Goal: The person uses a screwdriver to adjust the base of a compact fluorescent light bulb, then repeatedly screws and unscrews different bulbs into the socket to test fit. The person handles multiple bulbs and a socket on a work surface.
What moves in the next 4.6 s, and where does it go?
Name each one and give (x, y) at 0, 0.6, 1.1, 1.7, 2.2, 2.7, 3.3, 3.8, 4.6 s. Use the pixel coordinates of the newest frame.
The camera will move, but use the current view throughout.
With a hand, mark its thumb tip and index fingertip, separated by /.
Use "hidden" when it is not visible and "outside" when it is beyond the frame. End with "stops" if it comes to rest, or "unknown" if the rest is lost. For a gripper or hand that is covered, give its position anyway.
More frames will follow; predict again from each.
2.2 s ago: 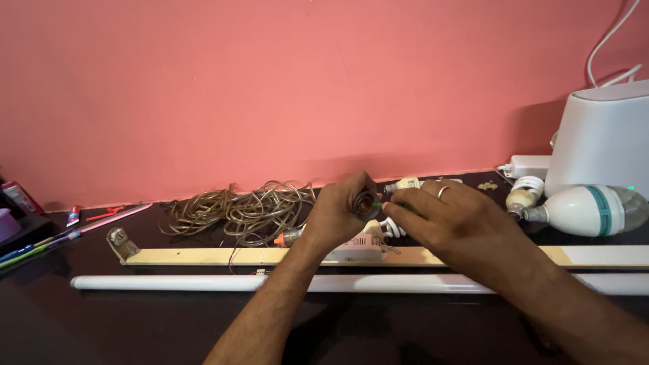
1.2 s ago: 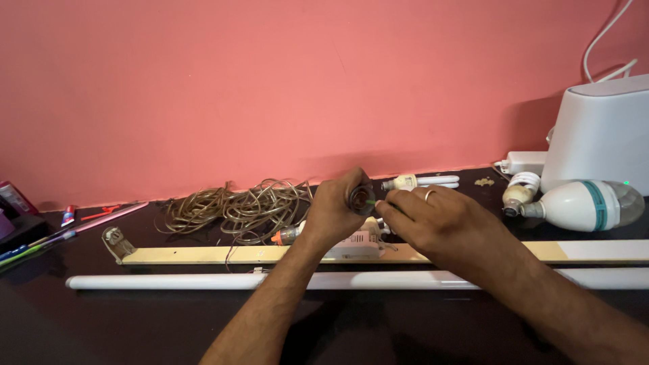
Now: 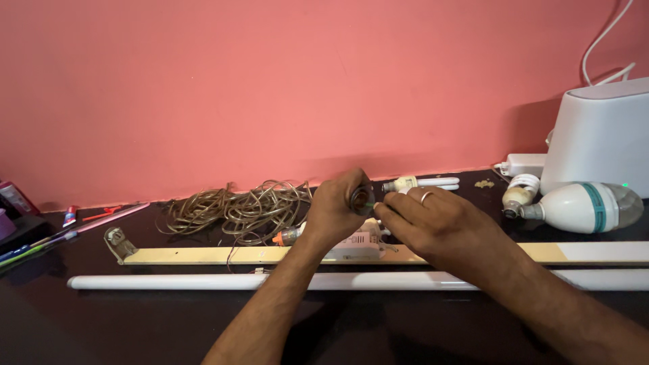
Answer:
green screwdriver: (375, 206) (376, 206) (382, 205) (376, 205) (378, 203) (380, 202) (387, 198) (441, 163) (378, 203)
grey and orange bulb socket: (360, 200) (362, 199) (360, 198) (360, 199) (363, 199) (364, 198) (365, 196) (348, 180) (353, 196)
left hand: (370, 199)/(365, 188) (373, 198)/(365, 188) (370, 200)/(362, 189) (373, 200)/(364, 191) (373, 199)/(367, 188) (373, 196)/(364, 184) (370, 194)/(362, 182) (362, 176)/(348, 167) (373, 202)/(359, 187)
right hand: (405, 221)/(385, 204) (406, 219)/(388, 203) (411, 222)/(388, 203) (406, 219)/(386, 203) (414, 221)/(389, 199) (404, 226)/(391, 201) (391, 207)/(394, 194) (432, 168)/(436, 165) (398, 227)/(386, 205)

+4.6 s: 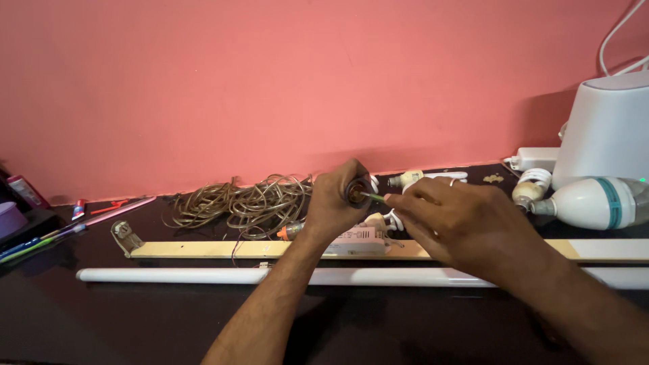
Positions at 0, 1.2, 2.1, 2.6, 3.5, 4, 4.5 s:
green screwdriver: (383, 199) (375, 202) (384, 195) (378, 203) (379, 202) (378, 202) (488, 129)
grey and orange bulb socket: (357, 192) (365, 195) (356, 188) (365, 198) (369, 201) (370, 198) (347, 164)
left hand: (378, 197)/(363, 182) (373, 197)/(369, 185) (372, 193)/(364, 179) (389, 209)/(378, 199) (391, 212)/(381, 196) (385, 207)/(381, 193) (366, 171)/(348, 152)
right hand: (404, 223)/(391, 201) (400, 235)/(384, 201) (404, 213)/(394, 195) (409, 221)/(388, 202) (415, 219)/(387, 199) (386, 243)/(385, 201) (474, 135)/(478, 124)

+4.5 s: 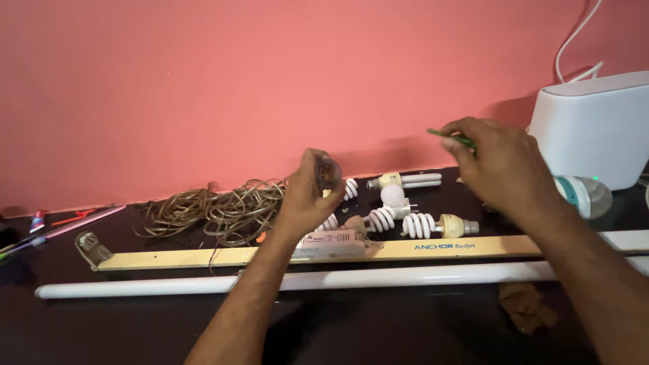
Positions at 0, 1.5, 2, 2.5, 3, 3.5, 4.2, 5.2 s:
green screwdriver: (456, 138) (436, 209) stops
grey and orange bulb socket: (327, 172) (321, 158) (343, 180) (340, 176) (356, 188) (360, 195) (363, 194) (369, 196)
spiral bulb with yellowed base: (439, 226) (439, 226) (439, 226) (439, 226) (438, 229) (439, 222) (418, 165) (396, 169)
left hand: (345, 180)/(328, 161) (329, 176)/(320, 159) (350, 195)/(345, 177) (353, 192)/(344, 173) (364, 206)/(356, 181) (367, 210)/(361, 183) (370, 211)/(366, 184) (375, 215)/(378, 186)
right hand: (446, 143)/(449, 133) (459, 210)/(452, 203) (446, 199)/(446, 190) (427, 231)/(427, 203) (417, 250)/(415, 216) (418, 243)/(415, 212) (423, 156)/(432, 118) (407, 172)/(406, 135)

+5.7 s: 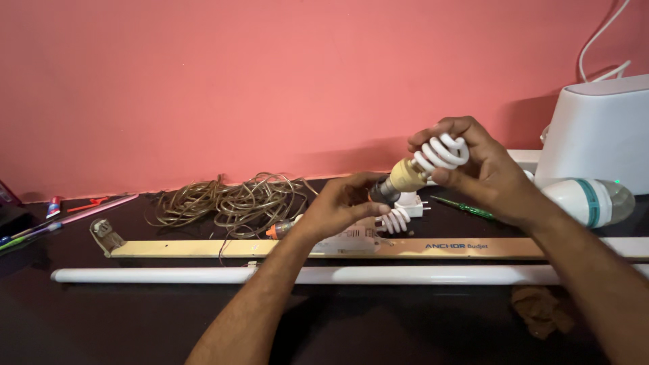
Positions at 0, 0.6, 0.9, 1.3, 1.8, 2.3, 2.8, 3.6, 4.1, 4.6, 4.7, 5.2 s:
grey and orange bulb socket: (383, 193) (370, 180) (372, 185) (377, 187) (379, 182) (380, 182) (380, 182) (380, 183) (380, 182) (385, 178) (384, 178) (378, 186)
spiral bulb with yellowed base: (424, 165) (419, 176) (419, 180) (421, 184) (426, 182) (428, 182) (423, 184) (423, 185) (424, 183) (432, 178) (431, 178) (423, 185)
left hand: (387, 209)/(392, 179) (371, 196)/(374, 168) (377, 203)/(378, 170) (385, 208)/(385, 168) (376, 193)/(381, 168) (381, 197)/(383, 170) (379, 198)/(381, 172) (380, 198)/(385, 171) (379, 195)/(381, 166) (366, 200)/(372, 166) (363, 194)/(371, 167) (383, 206)/(382, 168)
right hand: (434, 172)/(429, 138) (418, 201)/(420, 170) (414, 202)/(410, 170) (415, 208)/(409, 170) (419, 205)/(414, 169) (420, 205)/(413, 168) (418, 203)/(410, 167) (412, 206)/(409, 170) (413, 206)/(411, 168) (421, 200)/(419, 165) (421, 200)/(419, 165) (411, 207)/(408, 172)

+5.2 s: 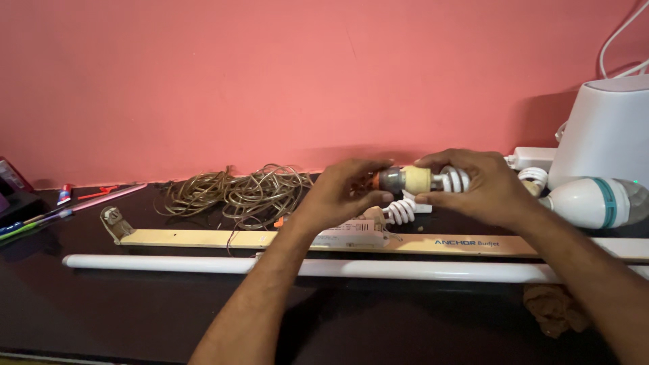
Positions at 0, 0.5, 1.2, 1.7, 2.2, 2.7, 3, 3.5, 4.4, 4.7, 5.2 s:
grey and orange bulb socket: (387, 179) (396, 175) (398, 176) (414, 160) (437, 169) (438, 181) hidden hidden hidden hidden (432, 192)
spiral bulb with yellowed base: (433, 179) (440, 175) (439, 177) (450, 165) (470, 172) (466, 183) (465, 189) (464, 193) (460, 194) stops
spiral bulb with cream base: hidden hidden (335, 211) (335, 211) (335, 211) (335, 211) (335, 211) (335, 211) (335, 208) (335, 207) (333, 197)
grey and orange bulb socket: (281, 221) (281, 221) (281, 221) (281, 221) (281, 221) (281, 221) (281, 221) (281, 221) (301, 214) (302, 213) (300, 202)
left hand: (392, 200)/(392, 161) (375, 218)/(376, 179) (359, 192)/(357, 171) (365, 191)/(362, 164) (349, 170)/(342, 157) (351, 178)/(351, 168) (325, 169)/(331, 160) (304, 217)/(300, 201) (304, 232)/(310, 211) (303, 228)/(307, 214) (309, 208)/(309, 195)
right hand: (420, 202)/(418, 166) (428, 196)/(428, 163) (425, 192)/(429, 167) (432, 179)/(446, 154) (452, 183)/(470, 161) (450, 192)/(469, 176) (448, 196)/(466, 178) (447, 204)/(465, 181) (443, 208)/(462, 183) (443, 209)/(462, 185) (450, 212)/(461, 182)

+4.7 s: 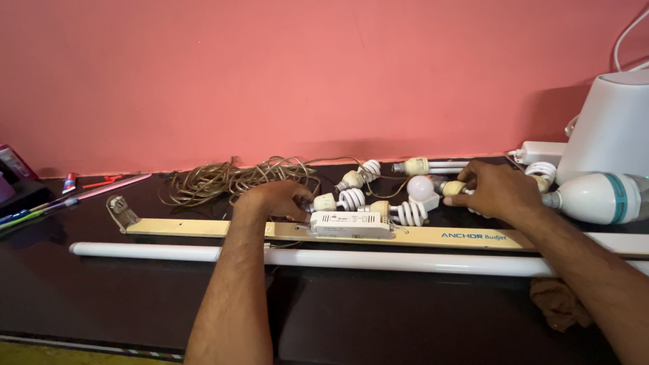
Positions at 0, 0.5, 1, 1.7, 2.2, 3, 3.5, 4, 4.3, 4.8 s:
spiral bulb with cream base: (338, 202) (336, 192) (339, 171) (405, 140) (437, 172) (456, 164) (455, 165) (450, 168) stops
grey and orange bulb socket: (304, 207) (305, 195) (305, 179) (365, 159) (392, 175) (400, 163) (400, 163) (398, 171) stops
left hand: (305, 223)/(309, 208) (311, 203)/(311, 190) (308, 187)/(308, 173) (368, 171)/(371, 150) (393, 183)/(395, 166) (377, 190)/(373, 142) (392, 194)/(388, 143) (400, 191)/(396, 156) (399, 190)/(388, 165) (400, 193)/(388, 166)
right hand: (446, 206)/(465, 182) (452, 209)/(464, 179) (452, 208)/(463, 183) (432, 169)/(453, 124) (431, 171)/(431, 156) (451, 150)/(447, 153) (451, 151)/(446, 151) (444, 161)/(442, 156) (439, 164)/(434, 159) (440, 162)/(436, 155)

